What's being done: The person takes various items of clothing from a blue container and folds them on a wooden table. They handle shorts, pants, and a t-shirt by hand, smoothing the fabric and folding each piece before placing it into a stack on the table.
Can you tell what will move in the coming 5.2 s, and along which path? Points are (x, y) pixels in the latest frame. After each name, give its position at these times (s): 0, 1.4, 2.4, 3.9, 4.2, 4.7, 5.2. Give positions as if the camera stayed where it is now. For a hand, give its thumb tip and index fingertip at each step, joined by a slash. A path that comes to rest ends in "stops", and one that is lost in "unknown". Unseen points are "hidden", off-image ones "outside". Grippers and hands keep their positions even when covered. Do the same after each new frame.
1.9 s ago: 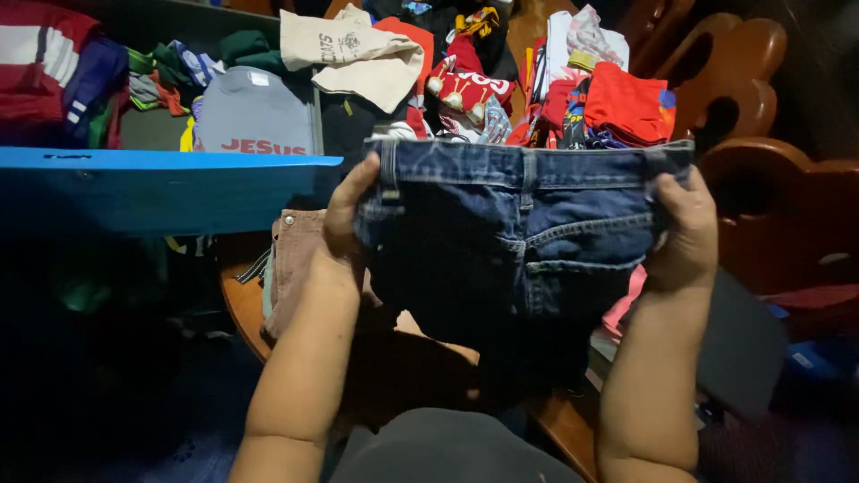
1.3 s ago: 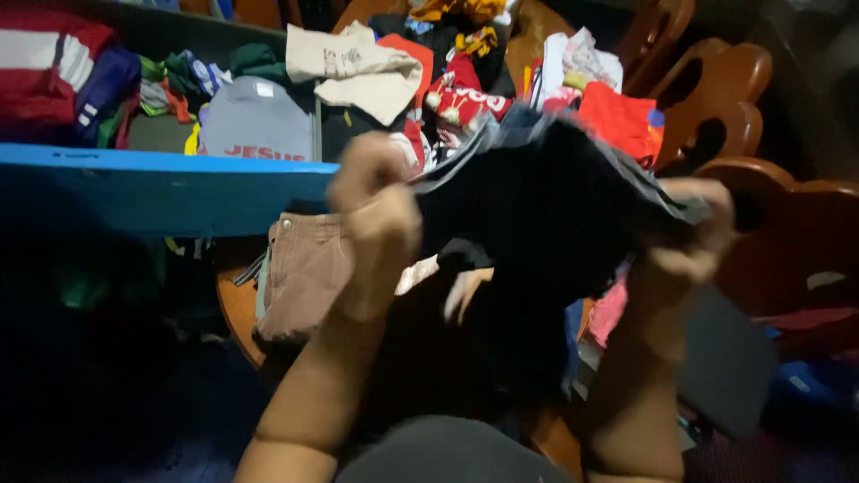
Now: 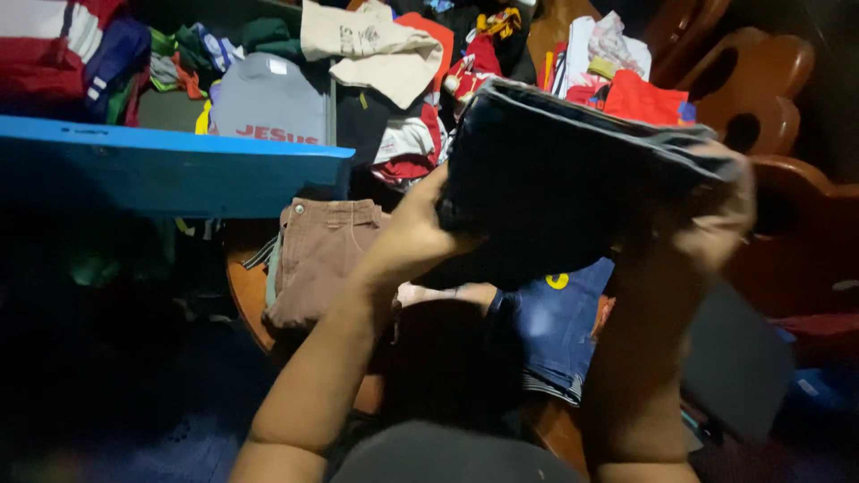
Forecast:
blue denim shorts: (570, 188) (559, 319) (376, 263) (376, 260) (371, 263) (367, 266) (379, 259)
left hand: (485, 240)/(489, 163) (497, 356)/(496, 325) (349, 226)/(359, 214) (317, 200)/(305, 182) (320, 237)/(310, 227) (317, 234)/(309, 218) (330, 212)/(314, 217)
right hand: (641, 177)/(668, 156) (624, 274)/(624, 263) (564, 272)/(557, 258) (479, 317)/(491, 306) (465, 331)/(465, 329) (472, 323)/(470, 311) (469, 306)/(460, 292)

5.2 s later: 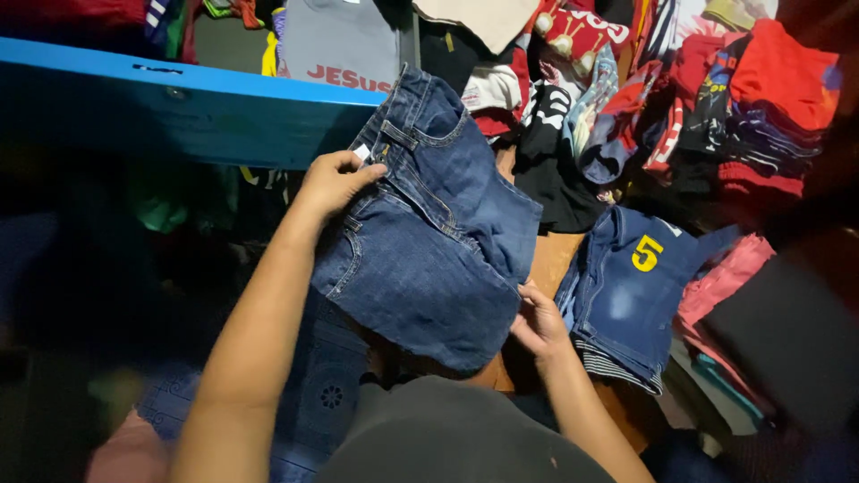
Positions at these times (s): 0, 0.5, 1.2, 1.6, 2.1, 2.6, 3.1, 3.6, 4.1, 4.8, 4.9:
blue denim shorts: (429, 228) (482, 226) (414, 249) (420, 256) (412, 283) (413, 254) (430, 234) (404, 230) (406, 228) (394, 234) (395, 237)
left hand: (384, 174)/(366, 177) (339, 91)/(339, 112) (289, 247)/(288, 242) (312, 264)/(314, 228) (284, 268)/(285, 236) (316, 213)/(334, 219) (292, 241)/(263, 166) (274, 232)/(285, 220) (288, 227)/(293, 214) (251, 210)/(259, 209) (250, 205)/(259, 206)
right hand: (519, 285)/(510, 269) (701, 255)/(678, 232) (518, 325)/(514, 296) (527, 255)/(521, 234) (563, 317)/(553, 287) (497, 245)/(486, 242) (608, 236)/(617, 217) (509, 309)/(496, 290) (539, 303)/(547, 244) (506, 294)/(485, 286) (510, 301)/(498, 293)

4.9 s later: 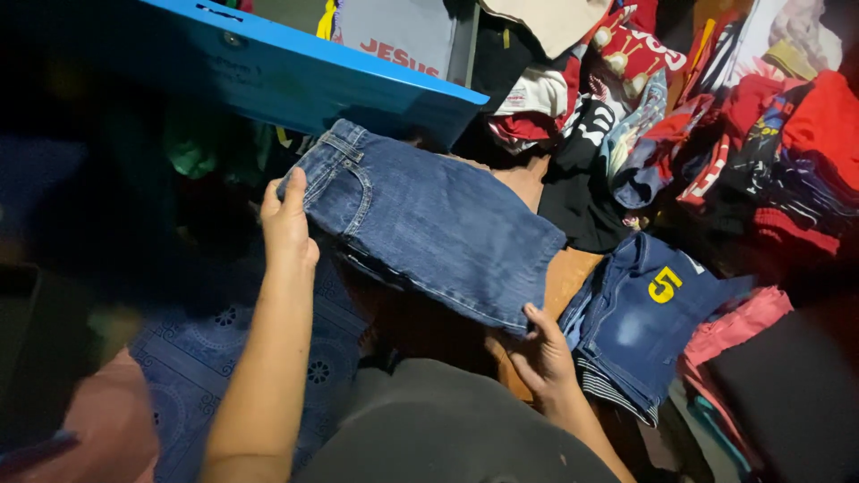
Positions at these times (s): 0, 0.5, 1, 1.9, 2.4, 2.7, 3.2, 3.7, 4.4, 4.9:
blue denim shorts: (429, 225) (459, 219) (465, 218) (414, 206) (399, 204) (405, 196) (429, 212) (421, 201) (494, 226) (445, 225)
left hand: (295, 169)/(301, 171) (331, 161)/(323, 162) (515, 240)/(510, 191) (400, 256)/(419, 252) (390, 251)/(396, 235) (370, 226)/(373, 219) (381, 231)/(373, 223) (357, 191)/(366, 193) (440, 175)/(445, 154) (398, 170)/(403, 169)
right hand: (531, 307)/(518, 298) (539, 305)/(534, 284) (536, 311)/(559, 278) (456, 200)/(467, 150) (425, 148)/(428, 141) (419, 137)/(430, 149) (475, 203)/(482, 181) (467, 164)/(468, 171) (546, 237)/(546, 214) (501, 225)/(495, 224)

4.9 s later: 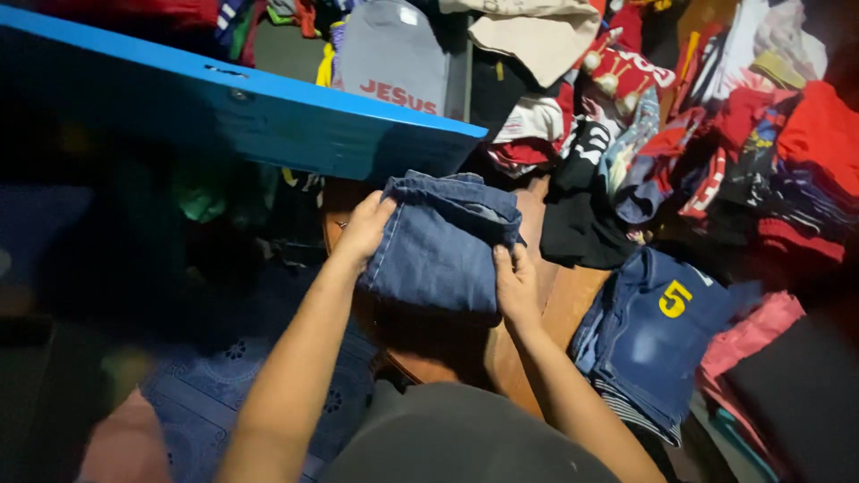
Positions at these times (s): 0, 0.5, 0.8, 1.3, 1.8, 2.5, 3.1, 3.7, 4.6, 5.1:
blue denim shorts: (443, 244) (442, 231) (439, 226) (430, 228) stops
cream printed shorts: (526, 32) (526, 32) (526, 32) (526, 32) (526, 32) outside (632, 227) (708, 304) outside outside
left hand: (393, 196)/(398, 194) (450, 210)/(451, 181) (448, 208)/(453, 174) (444, 203)/(447, 172) (498, 92)/(502, 71) (541, 7)/outside (666, 213)/(738, 210) (574, 249)/(569, 238) (725, 190)/(788, 158) outside
right hand: (498, 243)/(492, 242) (488, 215)/(518, 199) (459, 232)/(444, 193) (440, 239)/(452, 192) (503, 113)/(510, 82) (547, 89)/(566, 77) (698, 226)/(727, 157) outside outside outside

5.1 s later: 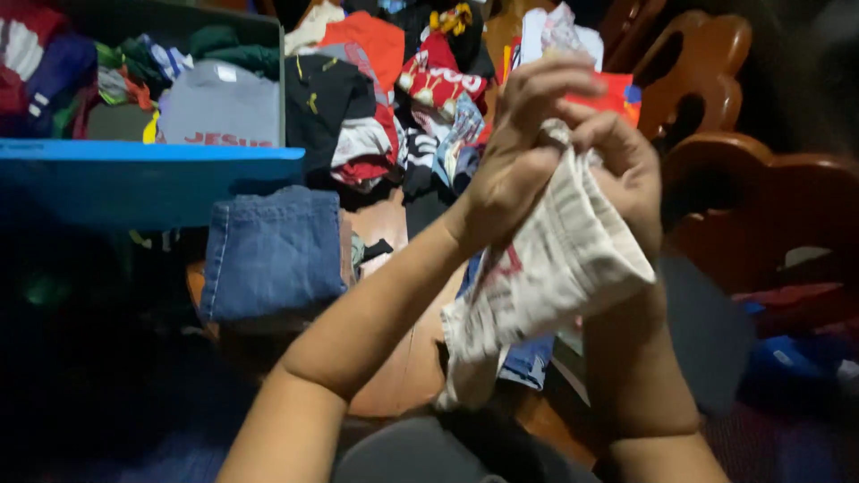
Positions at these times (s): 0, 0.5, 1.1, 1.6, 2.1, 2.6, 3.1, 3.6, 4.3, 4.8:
blue denim shorts: (275, 255) (275, 255) (275, 255) (275, 255) (275, 255) (275, 255) (275, 255) (299, 257) (302, 250) (543, 263)
cream printed shorts: (550, 268) (568, 188) (596, 148) (518, 326) (511, 275) (508, 279) (513, 281) (517, 289) stops
left hand: (554, 152)/(585, 84) (493, 249)/(498, 199) (481, 133)/(491, 113) (469, 360)/(473, 356) (466, 314)/(460, 301) (473, 296)/(463, 270) (460, 298)/(460, 268) (257, 285)/(228, 271) (219, 277)/(205, 255) (490, 268)/(473, 216)
right hand: (571, 161)/(580, 150) (696, 132)/(692, 109) (702, 149)/(694, 116) (581, 425)/(563, 405) (534, 235)/(547, 215) (529, 284)/(569, 251) (477, 304)/(484, 271) (359, 278)/(359, 256) (364, 278)/(364, 233) (587, 317)/(587, 273)

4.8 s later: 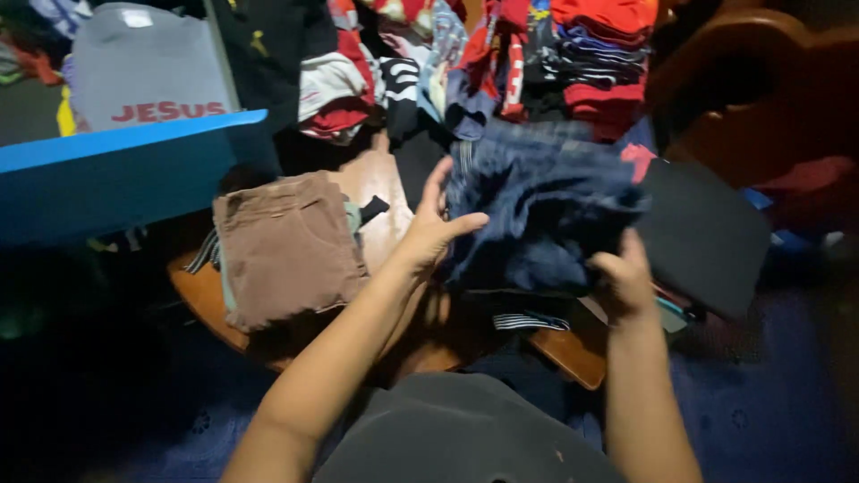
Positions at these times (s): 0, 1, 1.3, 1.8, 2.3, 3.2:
blue denim shorts: (540, 212) (538, 237) (534, 231) (554, 232) (505, 238) outside
cream printed shorts: (512, 244) (512, 244) (512, 244) (477, 281) hidden hidden
left hand: (480, 224)/(453, 164) (470, 227)/(458, 197) (489, 249)/(448, 205) (503, 222)/(510, 219) (412, 255)/(450, 231) outside
right hand: (589, 262)/(586, 213) (489, 249)/(469, 216) (542, 246)/(543, 210) (605, 244)/(592, 236) (580, 276)/(585, 209) outside/(16, 473)

